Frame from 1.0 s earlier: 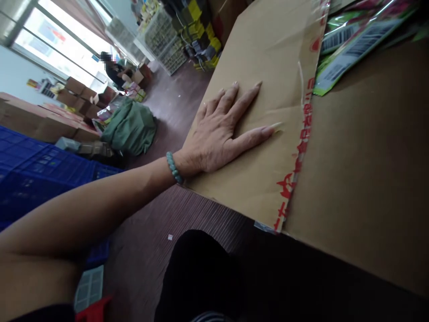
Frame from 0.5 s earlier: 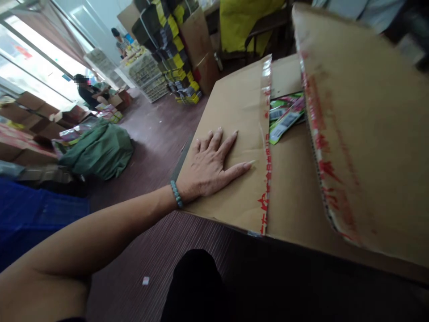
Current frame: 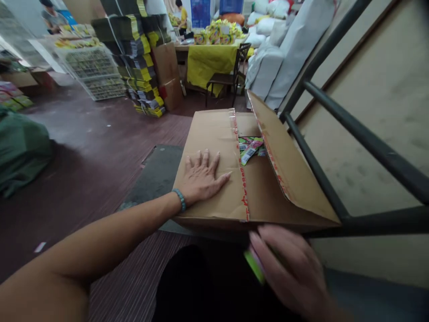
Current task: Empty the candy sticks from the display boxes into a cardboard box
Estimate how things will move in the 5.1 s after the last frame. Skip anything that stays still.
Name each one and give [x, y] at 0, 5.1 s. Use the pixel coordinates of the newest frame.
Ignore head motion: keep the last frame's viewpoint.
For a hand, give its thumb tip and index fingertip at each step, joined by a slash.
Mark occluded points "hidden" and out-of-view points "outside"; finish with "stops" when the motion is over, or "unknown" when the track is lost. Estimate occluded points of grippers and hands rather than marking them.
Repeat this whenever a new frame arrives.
right hand: [253, 246]/[240, 237] outside

